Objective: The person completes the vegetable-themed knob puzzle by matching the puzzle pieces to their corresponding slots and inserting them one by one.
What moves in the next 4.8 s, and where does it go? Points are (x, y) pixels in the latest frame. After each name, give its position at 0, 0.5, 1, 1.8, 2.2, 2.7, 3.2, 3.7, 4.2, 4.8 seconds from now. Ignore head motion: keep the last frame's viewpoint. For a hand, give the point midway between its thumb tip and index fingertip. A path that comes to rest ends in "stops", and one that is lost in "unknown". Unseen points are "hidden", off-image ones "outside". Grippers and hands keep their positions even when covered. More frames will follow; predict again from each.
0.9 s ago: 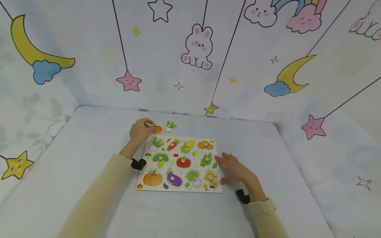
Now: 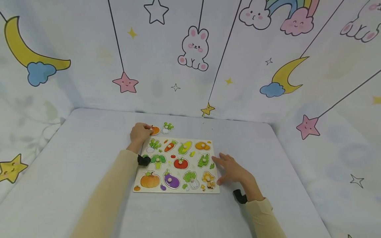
orange pumpkin puzzle piece: (154, 130) (152, 139) (150, 170) (151, 180) stops
white radish puzzle piece with green leaves: (167, 128) (167, 128) (167, 128) (167, 128) (167, 128) (167, 128) (167, 127) (162, 125) (155, 144) (154, 145)
left hand: (152, 130) (148, 139) (148, 171) (152, 180) (157, 131) (167, 124) (167, 127) (160, 126) (153, 142) (152, 146)

